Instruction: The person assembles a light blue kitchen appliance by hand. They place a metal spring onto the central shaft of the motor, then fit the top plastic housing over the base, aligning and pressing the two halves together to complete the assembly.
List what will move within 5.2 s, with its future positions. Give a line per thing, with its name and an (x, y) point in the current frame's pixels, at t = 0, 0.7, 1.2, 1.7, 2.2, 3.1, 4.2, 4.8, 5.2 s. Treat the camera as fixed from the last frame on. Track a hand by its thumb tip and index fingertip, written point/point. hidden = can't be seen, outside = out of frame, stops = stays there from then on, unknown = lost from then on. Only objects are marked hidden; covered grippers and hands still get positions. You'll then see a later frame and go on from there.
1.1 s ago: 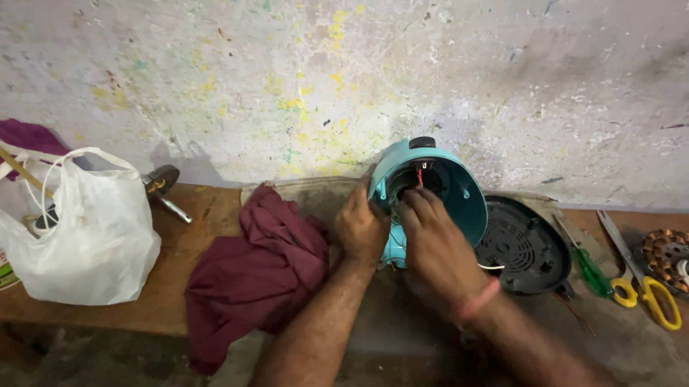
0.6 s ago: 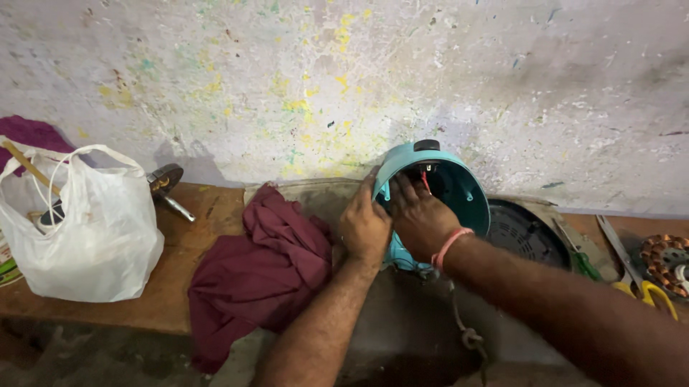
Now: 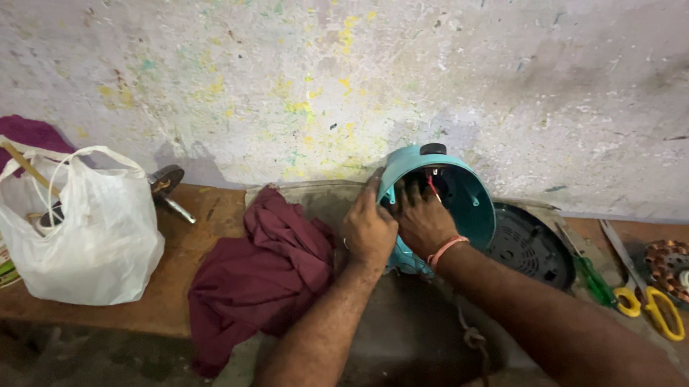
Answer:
light blue mixer grinder body: (435, 206) (427, 209) (427, 209) (429, 212) (430, 210) (435, 213) (425, 211) (429, 219) (434, 228)
left hand: (377, 204)/(376, 172) (363, 161)/(370, 168) (394, 155)/(405, 162) (398, 160)/(402, 172) (393, 160)/(398, 161) (420, 153)/(421, 163) (433, 157)/(387, 135) (439, 169)/(389, 134) (446, 190)/(398, 136)
right hand: (398, 214)/(399, 189) (402, 219)/(400, 196) (400, 220)/(398, 199) (394, 218)/(396, 197) (397, 219)/(398, 193) (402, 222)/(407, 197) (389, 262)/(384, 236) (409, 335)/(414, 288) (475, 309)/(458, 271)

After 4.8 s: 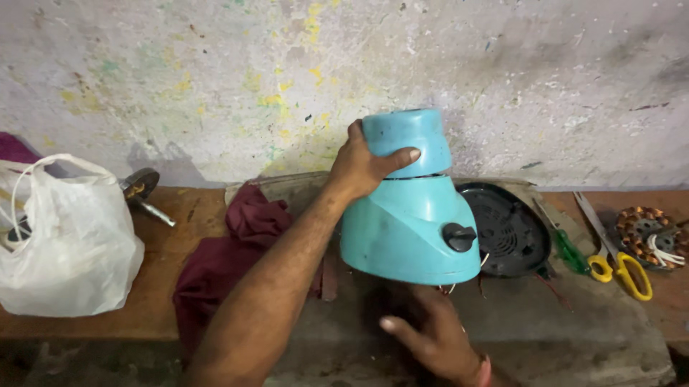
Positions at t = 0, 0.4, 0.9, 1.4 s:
light blue mixer grinder body: (409, 206) (412, 215) (407, 224) (411, 229)
left hand: (415, 155)/(366, 123) (421, 176)/(373, 125) (416, 202)/(358, 132) (421, 221)/(347, 150)
right hand: (392, 322)/(396, 275) (454, 293)/(438, 256) (434, 316)/(429, 300) (445, 311)/(446, 299)

